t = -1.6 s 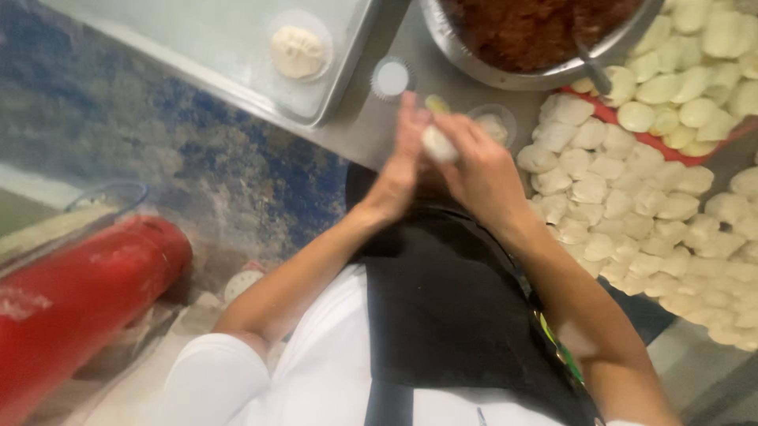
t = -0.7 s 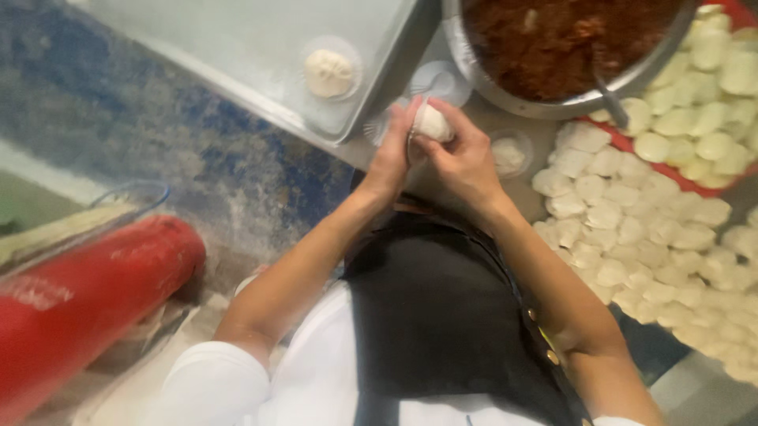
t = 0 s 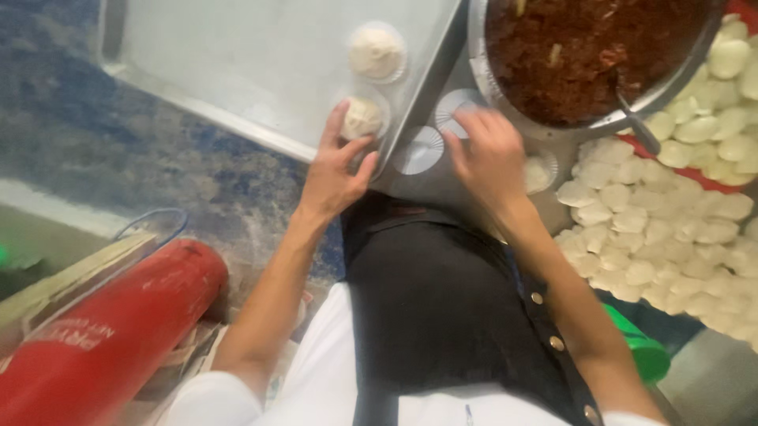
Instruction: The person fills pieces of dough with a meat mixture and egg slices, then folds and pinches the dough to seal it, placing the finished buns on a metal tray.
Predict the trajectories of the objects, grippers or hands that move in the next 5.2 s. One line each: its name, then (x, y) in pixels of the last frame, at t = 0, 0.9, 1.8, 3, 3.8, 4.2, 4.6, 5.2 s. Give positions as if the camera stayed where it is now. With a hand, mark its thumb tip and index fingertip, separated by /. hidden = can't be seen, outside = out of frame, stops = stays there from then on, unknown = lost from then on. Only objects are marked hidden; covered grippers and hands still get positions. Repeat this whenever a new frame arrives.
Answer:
pleated white bun: (362, 117) (359, 128) (338, 121) stops
pleated white bun: (535, 173) (377, 12) outside stops
white bun dough piece: hidden hidden (558, 208) (577, 248) (488, 219) (441, 173) (472, 144) (525, 118)
metal spoon: (631, 116) (631, 116) (631, 116) hidden (608, 132) (575, 129) (547, 127) (539, 116)
white fluted paper liner: (365, 121) (364, 132) (343, 123) stops
left hand: (373, 160)/(374, 139) (366, 171)/(372, 142) (551, 253)/(572, 232) (564, 141)/(680, 102) (496, 249)/(506, 226) (443, 165)/(451, 160) (467, 133)/(477, 129) (499, 96)/(526, 94)
right hand: (446, 138)/(456, 113) (378, 34)/outside (575, 165)/(600, 164) (658, 216)/outside (607, 138)/(634, 120) (639, 156)/(636, 143) (571, 163)/(555, 136) (568, 174)/(562, 139)

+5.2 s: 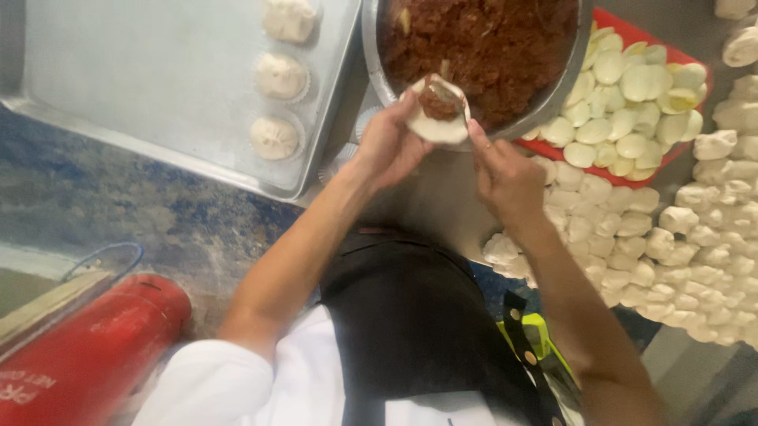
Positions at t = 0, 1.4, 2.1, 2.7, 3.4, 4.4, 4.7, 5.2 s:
white bun dough piece: (438, 110) (420, 105) (429, 100) (427, 129) (382, 140) (395, 165) (399, 170) (421, 162)
metal spoon: (456, 106) (483, 119) (516, 114) (520, 124) (494, 138) (493, 155) stops
boiled egg slice: (404, 161) (404, 161) (404, 161) (404, 161) (404, 161) (404, 167) (403, 172) (425, 170)
left hand: (409, 94)/(437, 88) (424, 99)/(422, 76) (422, 98)/(421, 73) (433, 133)/(440, 108) (379, 139)/(386, 117) (400, 167)/(403, 144) (398, 169)/(407, 142) (427, 184)/(422, 134)
right hand: (487, 155)/(473, 125) (488, 190)/(496, 152) (501, 171)/(512, 132) (513, 172)/(519, 141) (478, 153)/(483, 134) (413, 190)/(416, 175) (439, 192)/(439, 176) (457, 200)/(468, 180)

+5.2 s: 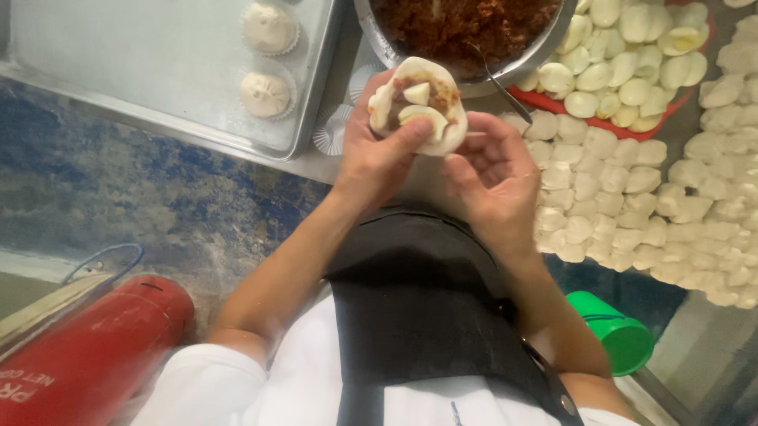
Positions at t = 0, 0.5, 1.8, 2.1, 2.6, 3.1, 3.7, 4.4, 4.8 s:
white bun dough piece: (418, 106) (435, 120) (445, 156) (437, 155) (445, 133) (446, 130) (467, 130) (463, 108) (453, 122)
boiled egg slice: (423, 120) (442, 144) hidden hidden (439, 146) (437, 139) hidden hidden hidden
left hand: (424, 128)/(418, 78) (456, 164)/(440, 102) (431, 168)/(466, 119) (444, 165)/(454, 93) (404, 81)/(441, 102) (389, 155)/(445, 85) (422, 129)/(477, 89) (387, 80)/(466, 68) (413, 77)/(478, 91)
right hand: (458, 146)/(468, 124) (470, 143)/(485, 128) (454, 163)/(459, 138) (449, 167)/(455, 147) (453, 147)/(467, 130) (468, 150)/(473, 124) (478, 148)/(492, 126) (491, 116)/(490, 107) (473, 136)/(487, 118)

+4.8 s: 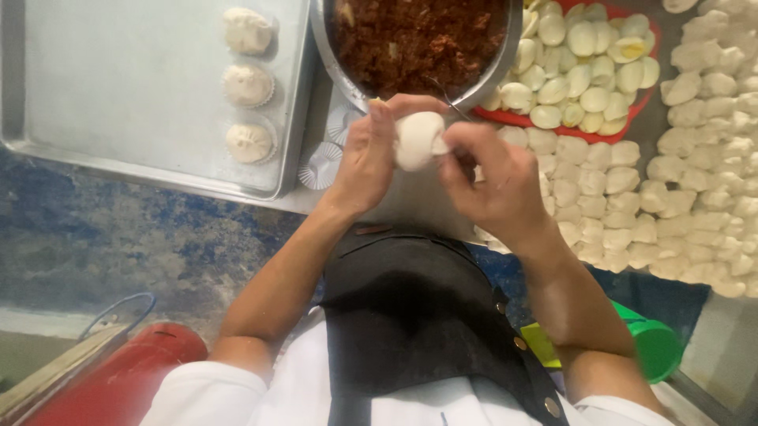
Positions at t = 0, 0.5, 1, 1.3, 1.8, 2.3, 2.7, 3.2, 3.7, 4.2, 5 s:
white bun dough piece: (419, 140) (421, 149) (421, 152) (403, 136) (408, 155) (403, 182) (405, 192) (408, 181) (373, 189) (325, 173) (385, 175)
white fluted paper liner: (320, 166) (320, 166) (320, 166) (320, 166) (320, 166) (320, 166) (320, 166) (320, 166) (320, 166) (303, 188) (385, 176)
left hand: (375, 104)/(441, 109) (382, 105)/(454, 96) (394, 113)/(449, 98) (363, 100)/(430, 90) (376, 99)/(440, 104) (383, 103)/(460, 143) (396, 115)/(458, 155) (383, 131)/(437, 140) (322, 185)/(341, 178) (290, 184)/(325, 171) (303, 166)/(300, 149)
right hand: (440, 150)/(449, 133) (441, 159)/(447, 144) (439, 159)/(445, 151) (444, 161)/(450, 123) (407, 184)/(424, 126) (402, 214)/(401, 163) (412, 231)/(422, 165) (399, 215)/(420, 158) (375, 204)/(377, 170) (332, 189)/(325, 158) (465, 170)/(479, 154)

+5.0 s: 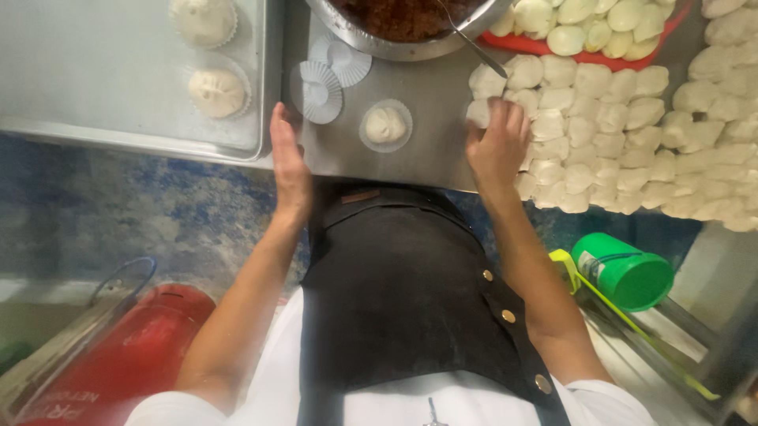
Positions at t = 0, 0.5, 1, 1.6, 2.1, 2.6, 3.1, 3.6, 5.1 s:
white bun dough piece: (480, 114) (418, 177) (384, 194) (352, 194) (370, 131) (347, 86) (356, 82) outside (377, 25)
metal spoon: (469, 43) (469, 43) (469, 43) (469, 43) (451, 33) (437, 22) (427, 39) (461, 39) (459, 44)
left hand: (282, 128)/(279, 107) (394, 91)/(449, 85) (325, 75)/(423, 10) (306, 80)/(366, 18) (362, 118)/(379, 114) (351, 89)/(354, 77) (348, 71)/(372, 69) outside (370, 52)/(368, 16)
right hand: (468, 121)/(485, 102) (442, 166)/(437, 151) (347, 140)/(512, 33) (406, 186)/(415, 166) (448, 45)/(463, 27) (453, 53)/(446, 42) (453, 57)/(440, 41) (476, 76)/(468, 40) (645, 10)/outside

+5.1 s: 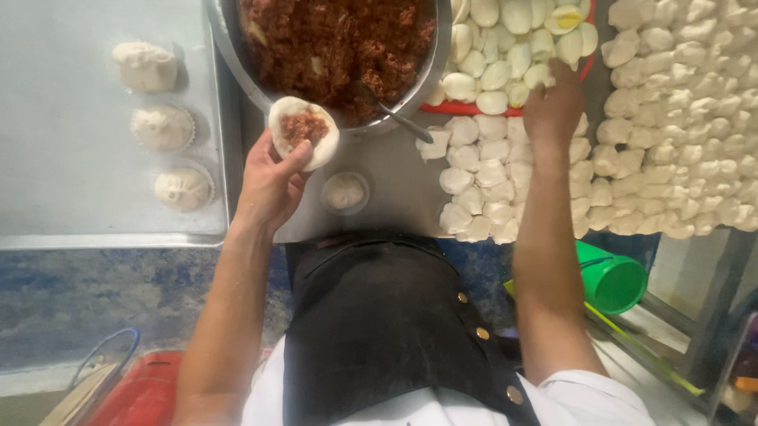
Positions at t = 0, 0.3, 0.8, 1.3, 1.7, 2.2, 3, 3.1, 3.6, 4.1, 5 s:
white bun dough piece: (303, 133) (314, 129) (312, 141) (341, 176) (368, 181) (364, 180) (368, 187) (367, 188) (361, 176) (377, 170) (387, 196)
boiled egg slice: (539, 77) (533, 77) (458, 141) (391, 179) (402, 182) (405, 173) (377, 193) (374, 193) (365, 182) (384, 186) (374, 200)
left hand: (307, 145)/(303, 114) (319, 144)/(313, 112) (318, 155)/(313, 124) (348, 187)/(344, 164) (376, 192)/(374, 170) (357, 172)/(371, 161) (373, 193)/(378, 166) (374, 194)/(379, 168) (371, 191)/(365, 151) (391, 189)/(378, 146) (393, 207)/(399, 173)
right hand: (536, 71)/(544, 49) (525, 88)/(544, 53) (468, 146)/(456, 133) (388, 183)/(386, 170) (399, 188)/(397, 179) (406, 175)/(408, 158) (395, 197)/(391, 182) (401, 191)/(397, 176) (413, 169)/(406, 155) (413, 183)/(410, 171) (409, 197)/(409, 179)

